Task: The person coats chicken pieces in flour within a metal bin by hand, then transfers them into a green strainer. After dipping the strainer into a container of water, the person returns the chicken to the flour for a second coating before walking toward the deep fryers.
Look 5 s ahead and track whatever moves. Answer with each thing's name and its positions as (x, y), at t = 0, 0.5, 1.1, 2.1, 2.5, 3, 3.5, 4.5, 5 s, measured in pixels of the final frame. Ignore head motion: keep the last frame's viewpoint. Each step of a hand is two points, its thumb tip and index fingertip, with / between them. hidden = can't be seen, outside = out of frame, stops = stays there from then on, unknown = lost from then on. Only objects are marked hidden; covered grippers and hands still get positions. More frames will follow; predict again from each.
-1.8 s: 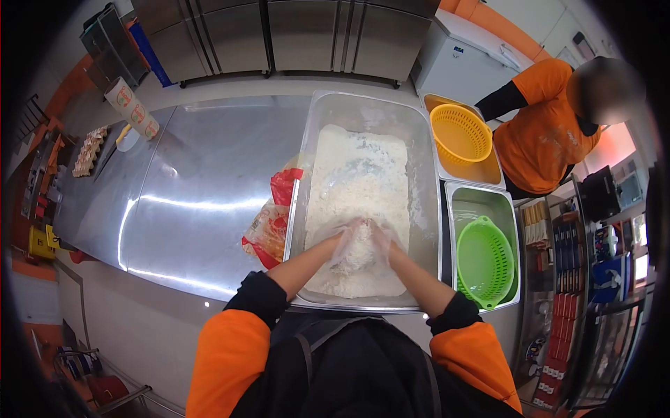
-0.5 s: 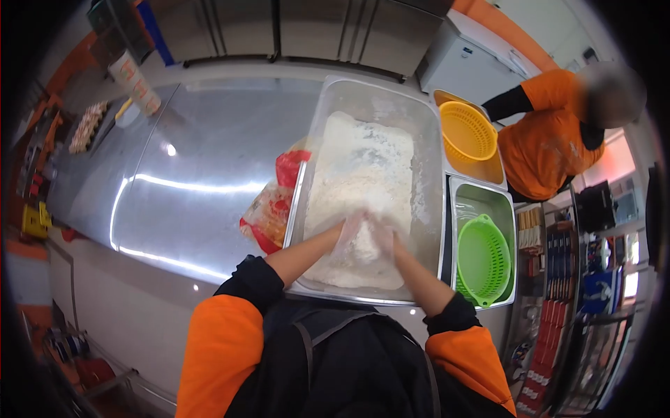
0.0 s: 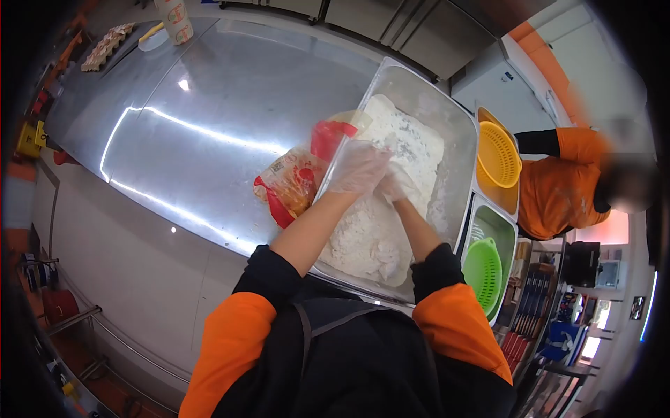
flour-coated chicken pieces: (379, 251) (370, 252) (394, 236) (377, 253) (372, 242) (384, 258) (370, 251) (376, 239) (374, 240)
left hand: (383, 161)/(383, 153) (389, 219)/(376, 222) (398, 207)/(394, 204) (400, 219)/(396, 225) (379, 209)/(363, 203) (387, 218)/(380, 225) (378, 227)/(379, 230) (382, 203)/(374, 200) (380, 220)/(378, 221)
right hand: (379, 174)/(372, 168) (386, 243)/(384, 233) (409, 222)/(413, 214) (386, 224)/(377, 228) (405, 241)/(402, 238) (406, 235)/(386, 235) (377, 215)/(369, 221) (397, 231)/(393, 219) (391, 216)/(387, 211)

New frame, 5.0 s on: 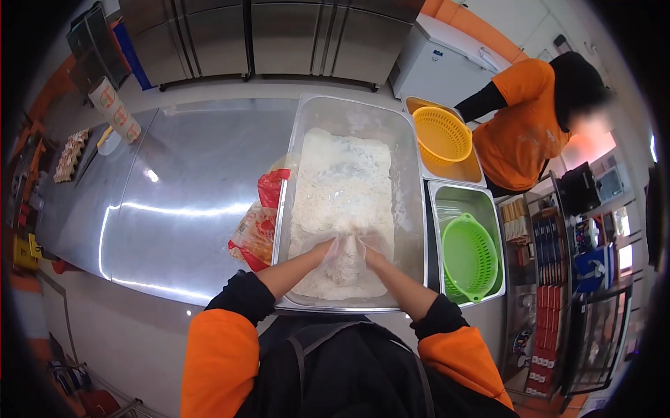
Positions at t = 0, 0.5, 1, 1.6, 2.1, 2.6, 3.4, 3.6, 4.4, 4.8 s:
flour-coated chicken pieces: (347, 261) (346, 250) (340, 274) (339, 253) (346, 259) (348, 239) (341, 253) (343, 270) (341, 262) (341, 262)
left hand: (348, 241)/(349, 243) (327, 206)/(321, 209) (348, 240)/(348, 246) (324, 198)/(317, 203) (338, 226)/(331, 231) (344, 208)/(348, 219) (331, 214)/(322, 218) (342, 237)/(338, 240) (328, 215)/(325, 209) (318, 208)/(318, 201)
right hand: (354, 234)/(351, 231) (346, 222)/(343, 217) (347, 254)/(348, 246) (353, 203)/(354, 203) (371, 239)/(363, 238) (361, 224)/(365, 227) (365, 238)/(358, 235) (367, 254)/(362, 239) (356, 160)/(357, 162) (313, 153)/(314, 155)

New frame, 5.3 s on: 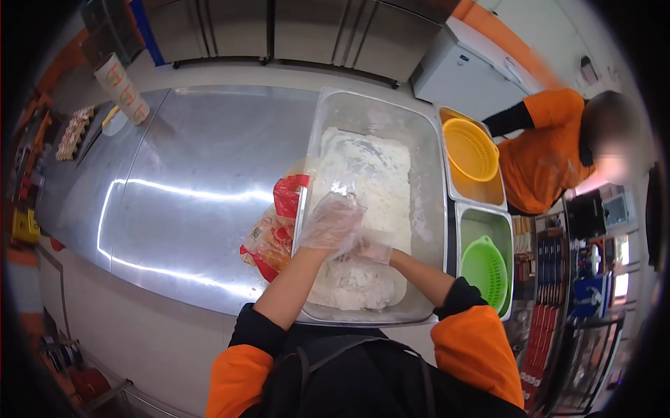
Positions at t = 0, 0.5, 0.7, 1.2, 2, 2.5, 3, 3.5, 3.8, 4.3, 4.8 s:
flour-coated chicken pieces: (358, 282) (356, 282) (362, 278) (347, 282) (365, 261) (373, 269) (352, 271) (365, 275) (352, 273) (352, 283) (356, 279)
left hand: (356, 216)/(357, 209) (346, 238)/(345, 233) (342, 240)/(338, 235) (363, 254)/(356, 255) (374, 244)/(359, 235) (355, 237)/(342, 229) (363, 235)/(361, 241) (359, 233)/(351, 226) (361, 230)/(352, 224) (357, 231)/(345, 223) (347, 243)/(342, 236)
right hand: (350, 251)/(345, 241) (367, 253)/(365, 253) (391, 260)/(383, 257) (353, 250)/(347, 247) (374, 222)/(374, 219) (395, 244)/(385, 242) (362, 237)/(353, 243) (393, 249)/(393, 242) (365, 245)/(365, 238) (368, 271)/(362, 269) (375, 279)/(372, 270)

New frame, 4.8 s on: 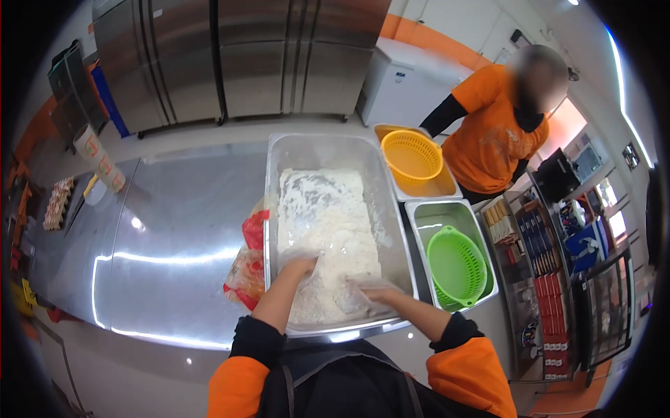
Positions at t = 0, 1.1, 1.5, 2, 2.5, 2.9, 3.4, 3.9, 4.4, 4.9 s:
flour-coated chicken pieces: (333, 295) (326, 281) (325, 278) (333, 299) (330, 297) (342, 297) (331, 295) (338, 273) (330, 291) (328, 298)
left hand: (318, 266)/(313, 261) (323, 256)/(323, 256) (317, 235)/(310, 233) (329, 257)/(322, 256) (330, 267)/(327, 272) (321, 260)/(317, 267) (327, 268)/(326, 271) (307, 228)/(320, 239) (321, 259)/(303, 260) (325, 265)/(332, 273)
right hand: (347, 288)/(345, 283) (332, 266)/(327, 261) (323, 248)/(323, 250) (351, 295)/(347, 290) (330, 306)/(331, 304) (343, 300)/(344, 300) (322, 269)/(317, 272) (343, 237)/(332, 249) (338, 269)/(331, 271) (325, 269)/(317, 273)

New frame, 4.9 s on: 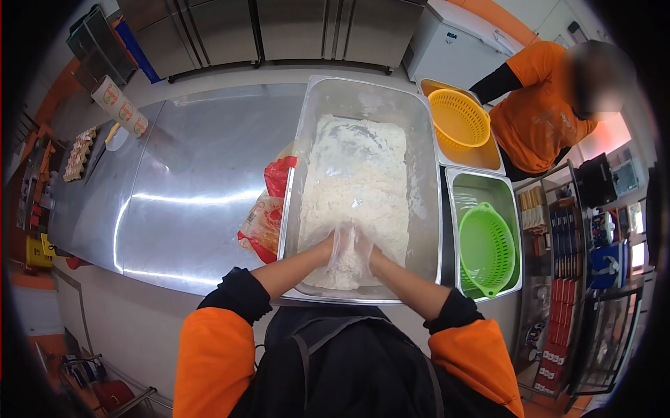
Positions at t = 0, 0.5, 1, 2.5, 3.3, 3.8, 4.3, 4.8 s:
flour-coated chicken pieces: (349, 261) (355, 263) (362, 238) (362, 243) (366, 252) (355, 232) (352, 247) (355, 257)
left hand: (351, 225)/(357, 234) (344, 222)/(336, 231) (357, 222)/(364, 227) (349, 223)/(343, 212) (355, 217)/(348, 208) (351, 213)/(346, 220) (339, 201)/(329, 196) (357, 216)/(352, 234)
right hand: (350, 230)/(341, 232) (371, 234)/(374, 243) (368, 219)/(370, 219) (380, 242)/(382, 230) (375, 241)/(366, 243) (351, 227)/(358, 216) (355, 195)/(352, 195) (364, 238)/(361, 242)

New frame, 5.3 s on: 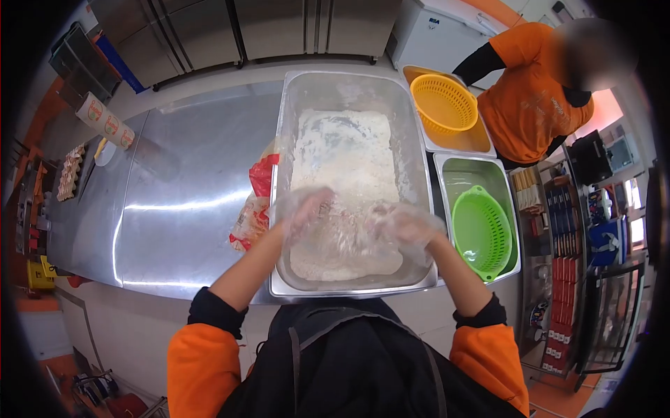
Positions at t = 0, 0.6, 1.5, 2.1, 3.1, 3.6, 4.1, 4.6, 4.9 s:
flour-coated chicken pieces: (351, 230) (347, 233) (345, 236) (370, 201) (352, 131) (340, 136) stops
left hand: (329, 189)/(341, 205) (351, 210)/(350, 212) (328, 223)/(322, 215) (364, 216)/(360, 211) (335, 130)/(328, 123) (340, 153)/(362, 153) (343, 177)/(377, 173) (367, 236)/(367, 234) (360, 236)/(362, 237)
right hand: (375, 222)/(372, 215) (353, 212)/(343, 217) (360, 252)/(361, 250) (391, 199)/(393, 201) (379, 135)/(380, 129) (375, 204)/(369, 204) (385, 223)/(386, 215) (418, 247)/(400, 225) (418, 248)/(399, 226)

